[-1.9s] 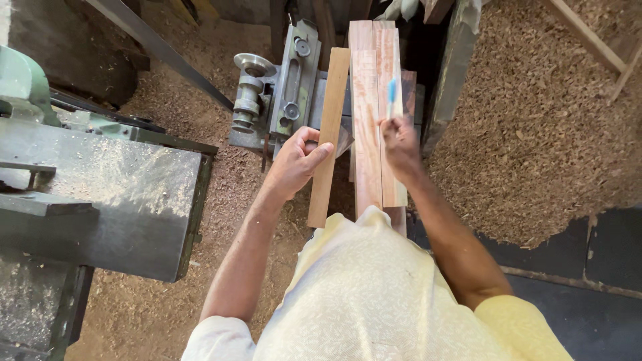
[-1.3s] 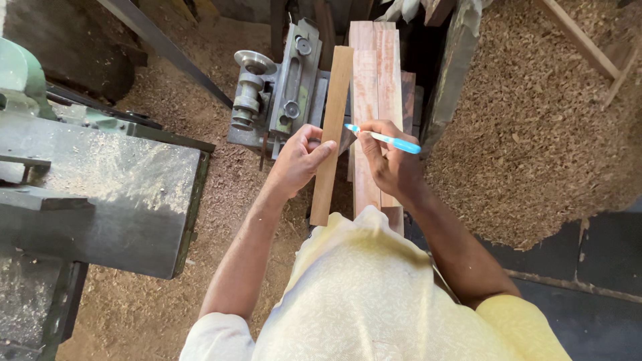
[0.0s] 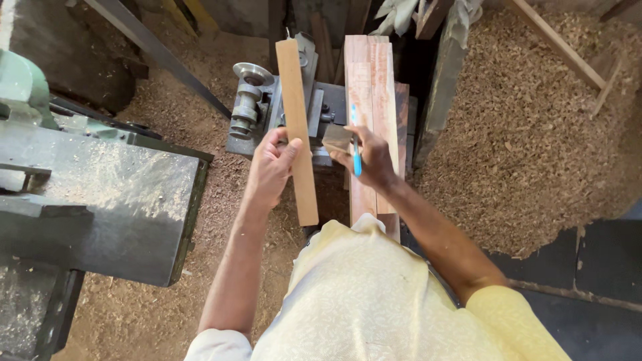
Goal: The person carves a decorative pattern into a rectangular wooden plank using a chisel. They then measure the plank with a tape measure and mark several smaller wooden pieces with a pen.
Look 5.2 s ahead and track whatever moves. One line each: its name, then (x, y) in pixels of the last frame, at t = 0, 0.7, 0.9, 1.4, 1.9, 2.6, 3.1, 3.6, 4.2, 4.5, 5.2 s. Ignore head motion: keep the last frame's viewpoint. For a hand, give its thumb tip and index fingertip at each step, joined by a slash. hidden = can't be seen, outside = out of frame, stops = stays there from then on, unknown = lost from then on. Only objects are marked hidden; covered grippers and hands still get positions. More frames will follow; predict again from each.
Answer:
thin flat wooden strip: (298, 132) (325, 142) (325, 143) (325, 142) (328, 141) (328, 145) (328, 145) (328, 144) (328, 144) (322, 142) (223, 243)
blue and white pen: (356, 141) (352, 155) (353, 157) (353, 157) (356, 157) (363, 152) (379, 149) (371, 149) (386, 144) (363, 177) (339, 175)
long square wooden bar: (337, 139) (337, 149) (338, 150) (339, 150) (341, 151) (341, 154) (341, 153) (340, 153) (341, 152) (337, 151) (294, 203)
left hand: (299, 140)/(301, 132) (324, 149)/(325, 139) (326, 149)/(325, 140) (326, 149)/(325, 142) (329, 151)/(327, 143) (330, 151)/(327, 145) (331, 151)/(327, 144) (330, 152)/(327, 144) (330, 151)/(326, 144) (325, 151)/(322, 143) (223, 253)/(227, 243)
right hand: (332, 153)/(344, 129) (335, 162)/(349, 144) (335, 164)/(349, 145) (336, 162)/(351, 144) (336, 164)/(353, 145) (354, 152)/(354, 138) (364, 145)/(357, 138) (357, 148)/(353, 140) (364, 146)/(362, 140) (354, 180)/(351, 179) (316, 168)/(310, 172)

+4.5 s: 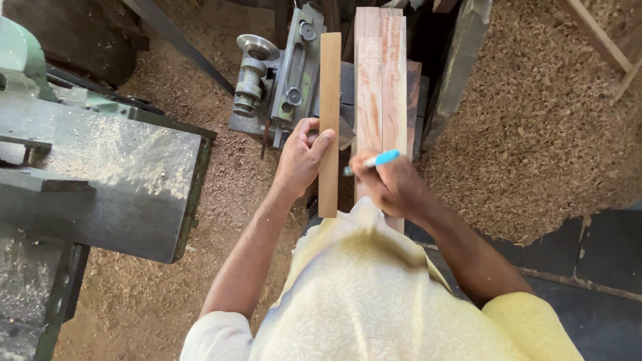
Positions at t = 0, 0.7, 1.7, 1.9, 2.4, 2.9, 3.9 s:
thin flat wooden strip: (329, 124) (225, 225) (304, 115) (318, 119) (325, 138) (328, 134) (329, 130)
blue and white pen: (370, 162) (344, 159) (345, 138) (346, 143) (348, 153) stops
long square wooden bar: (344, 134) (297, 186) (336, 117) (339, 128) (341, 145) stops
left hand: (332, 134)/(328, 126) (225, 235)/(229, 225) (303, 121)/(302, 108) (317, 124)/(316, 113) (325, 145)/(326, 137) (328, 140)/(328, 132) (329, 139)/(328, 130)
right hand: (361, 166)/(358, 164) (320, 151)/(314, 155) (321, 138)/(341, 125) (318, 150)/(338, 132) (323, 162)/(344, 141) (345, 146)/(333, 136) (349, 144)/(337, 136)

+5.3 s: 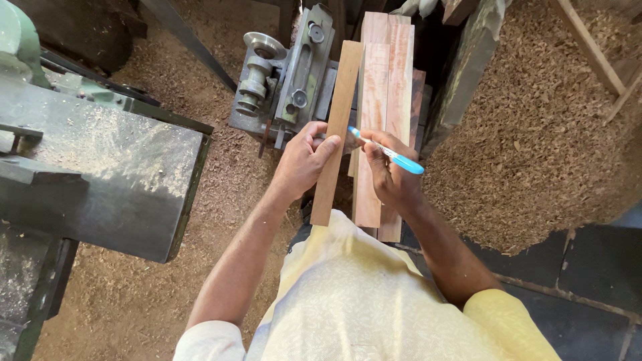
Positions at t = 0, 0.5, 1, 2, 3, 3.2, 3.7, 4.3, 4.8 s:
blue and white pen: (385, 150) (387, 126) (362, 141) (355, 148) (355, 146) (355, 145) (388, 139) (376, 140) (371, 165)
right hand: (366, 145)/(362, 134) (368, 127)/(361, 136) (347, 162)/(339, 120) (330, 158)/(347, 132) (329, 155)/(348, 133) (330, 158)/(348, 133) (377, 138)/(370, 123) (357, 139)/(353, 131) (355, 162)/(350, 154)

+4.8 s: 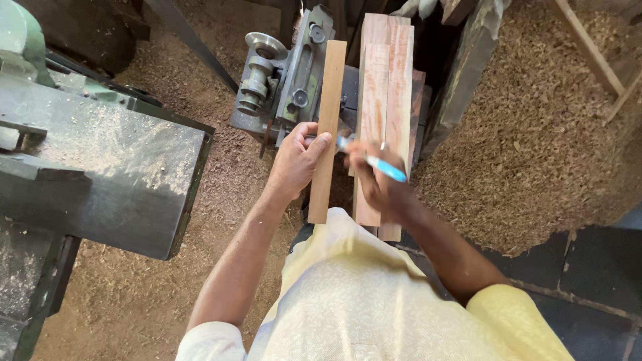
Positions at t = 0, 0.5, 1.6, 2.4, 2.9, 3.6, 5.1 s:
thin flat wooden strip: (327, 132) (297, 145) (160, 211) (286, 152) (309, 185) (240, 225) (244, 200)
blue and white pen: (371, 160) (340, 138) (185, 155) (300, 155) (331, 168) (346, 213) (445, 117)
long square wooden bar: (341, 133) (329, 137) (134, 191) stops
thick square wooden block: (372, 131) (372, 131) (372, 131) (372, 131) (372, 131) (371, 130) (394, 121)
left hand: (328, 136)/(327, 130) (294, 155)/(299, 143) (160, 221)/(163, 206) (293, 174)/(280, 159) (313, 192)/(310, 175) (245, 222)/(245, 219) (241, 204)/(250, 198)
right hand: (355, 157)/(350, 150) (313, 154)/(320, 136) (168, 150)/(179, 149) (298, 155)/(276, 153) (319, 169)/(307, 183) (353, 221)/(346, 214) (367, 146)/(416, 97)

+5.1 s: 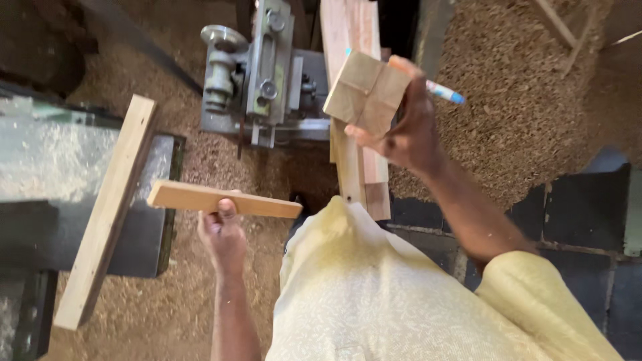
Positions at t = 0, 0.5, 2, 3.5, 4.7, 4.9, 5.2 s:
thin flat wooden strip: (227, 201) (340, 135) (368, 155) (385, 209) (392, 198) stops
blue and white pen: (416, 80) (416, 85) (416, 120) (421, 172) (430, 166) (455, 148) (527, 157)
thick square wooden block: (366, 97) (364, 95) (357, 116) (375, 164) (375, 147) (374, 148) (379, 145)
left hand: (224, 205)/(233, 199) (332, 76)/(335, 70) (374, 151)/(353, 117) (389, 216)/(369, 179) (400, 205)/(377, 169) (396, 203)/(373, 167) (400, 200)/(378, 163)
right hand: (343, 123)/(385, 64) (352, 126)/(407, 67) (359, 161)/(407, 108) (383, 203)/(413, 164) (382, 205)/(422, 155) (429, 163)/(445, 137) (532, 153)/(490, 153)

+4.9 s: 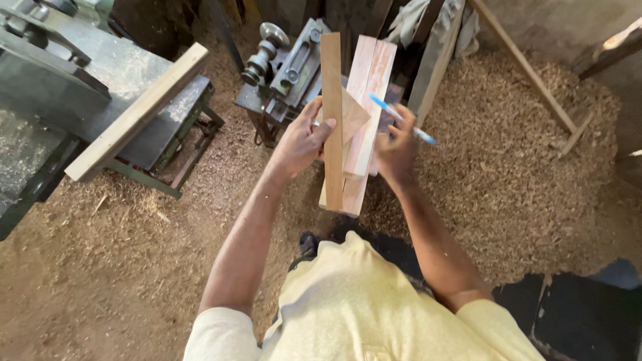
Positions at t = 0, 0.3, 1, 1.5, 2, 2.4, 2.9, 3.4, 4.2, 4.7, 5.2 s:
thin flat wooden strip: (332, 121) (336, 122) (344, 120) (331, 113) (316, 111) (291, 110) (341, 172) outside outside outside outside
blue and white pen: (402, 119) (438, 113) (384, 113) (384, 113) (380, 122) (350, 110) (447, 273) outside outside outside outside
thick square wooden block: (348, 118) (353, 117) (358, 117) (346, 110) (330, 103) (323, 112) (416, 253) outside outside outside outside
left hand: (333, 121)/(327, 97) (337, 120)/(333, 96) (344, 119)/(338, 96) (333, 111)/(330, 89) (315, 107)/(309, 87) (288, 111)/(293, 94) (344, 169)/(351, 155) outside outside outside outside
right hand: (381, 128)/(395, 107) (441, 108)/(413, 105) (372, 102)/(368, 95) (366, 107)/(362, 100) (351, 149)/(376, 111) (307, 133)/(346, 95) (387, 269)/(435, 252) outside outside outside outside

